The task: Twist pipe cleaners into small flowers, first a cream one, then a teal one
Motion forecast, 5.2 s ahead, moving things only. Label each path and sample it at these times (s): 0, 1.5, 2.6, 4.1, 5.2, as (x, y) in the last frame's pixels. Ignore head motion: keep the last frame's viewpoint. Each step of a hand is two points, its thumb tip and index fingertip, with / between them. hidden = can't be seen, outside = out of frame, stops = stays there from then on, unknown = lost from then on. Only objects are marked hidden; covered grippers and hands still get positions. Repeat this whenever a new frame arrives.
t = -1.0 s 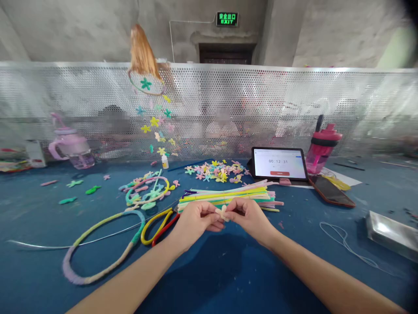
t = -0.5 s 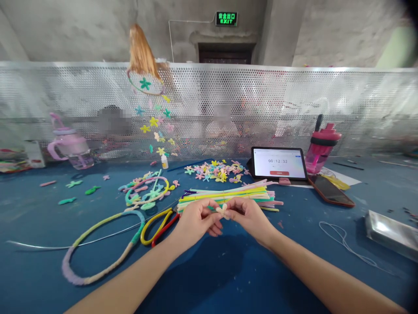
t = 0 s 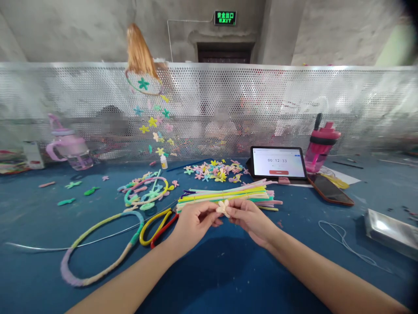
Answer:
left hand: (221, 213)/(225, 212) (218, 229)/(221, 228) (223, 216)/(220, 219) (221, 209)/(217, 217) (217, 215)/(213, 222)

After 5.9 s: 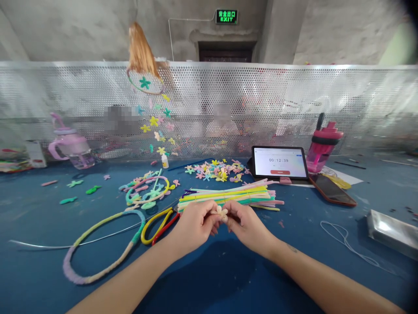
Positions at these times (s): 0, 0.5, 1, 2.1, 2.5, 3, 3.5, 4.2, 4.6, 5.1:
cream pipe cleaner flower: (222, 213) (225, 223) (224, 217) (217, 209) (219, 213) (219, 212) (221, 211) (221, 209) (222, 210) (224, 211)
left hand: (223, 214)/(217, 224) (232, 226)/(225, 233) (228, 220)/(222, 229) (219, 208)/(212, 214) (222, 211)/(215, 218) (225, 216)/(219, 221) (228, 215)/(224, 226) (226, 212)/(221, 217) (229, 215)/(223, 219) (228, 214)/(224, 221)
right hand: (223, 218)/(224, 220) (235, 215)/(231, 224) (233, 215)/(227, 218) (221, 222)/(219, 219) (221, 222)/(220, 209) (220, 220)/(223, 216) (221, 217)/(225, 215) (224, 211)/(225, 212) (226, 215)/(228, 221) (225, 215)/(232, 223)

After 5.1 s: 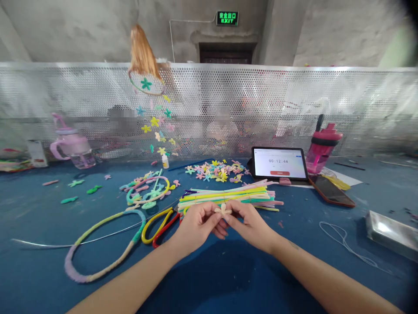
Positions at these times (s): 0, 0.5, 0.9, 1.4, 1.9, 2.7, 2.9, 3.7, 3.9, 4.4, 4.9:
left hand: (227, 214)/(223, 221) (222, 209)/(219, 217) (222, 209)/(219, 217) (223, 210)/(220, 219) (218, 204)/(220, 206) (226, 210)/(225, 216) (226, 211)/(226, 215) (228, 216)/(224, 222) (229, 217)/(224, 223) (220, 207)/(223, 222) (224, 212)/(224, 225)
right hand: (225, 214)/(231, 223) (225, 209)/(228, 220) (224, 212)/(227, 224) (224, 213)/(229, 225) (230, 211)/(238, 221) (226, 213)/(226, 221) (226, 213)/(226, 224) (226, 215)/(232, 227) (226, 218)/(231, 228) (228, 209)/(227, 222) (228, 208)/(224, 204)

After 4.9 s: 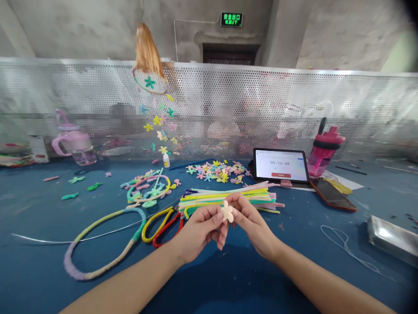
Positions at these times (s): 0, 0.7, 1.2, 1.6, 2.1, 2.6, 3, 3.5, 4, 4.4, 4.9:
left hand: (227, 213)/(227, 226) (225, 210)/(223, 215) (227, 213)/(224, 221) (224, 209)/(223, 216) (226, 210)/(222, 216) (229, 214)/(227, 214) (228, 216)/(227, 215) (230, 215)/(228, 218) (230, 215)/(228, 220) (229, 214)/(227, 214) (223, 207)/(222, 205)
right hand: (231, 209)/(226, 204) (227, 207)/(234, 217) (228, 209)/(236, 218) (229, 208)/(235, 219) (226, 222)/(222, 209) (229, 219)/(218, 205) (230, 219)/(218, 205) (231, 220)/(219, 204) (232, 221)/(219, 204) (234, 211)/(223, 197) (228, 206)/(232, 220)

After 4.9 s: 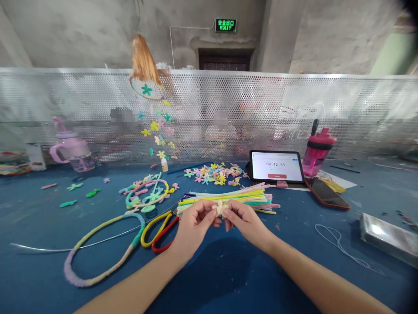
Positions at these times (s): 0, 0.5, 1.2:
left hand: (219, 210)/(218, 208) (220, 210)/(220, 213) (211, 200)/(218, 206)

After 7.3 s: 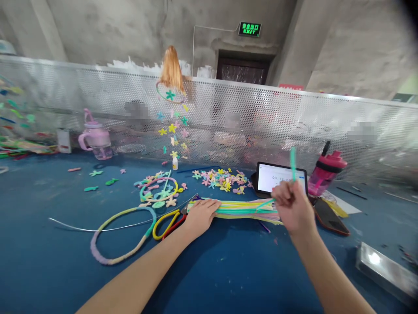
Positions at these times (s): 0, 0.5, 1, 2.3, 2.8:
teal pipe cleaner: (290, 188) (264, 208) (236, 229) (183, 254) (179, 258)
left hand: (215, 212)/(222, 203) (218, 208)/(224, 200) (236, 204)/(243, 209) (218, 231)/(219, 240) (222, 227)/(220, 236)

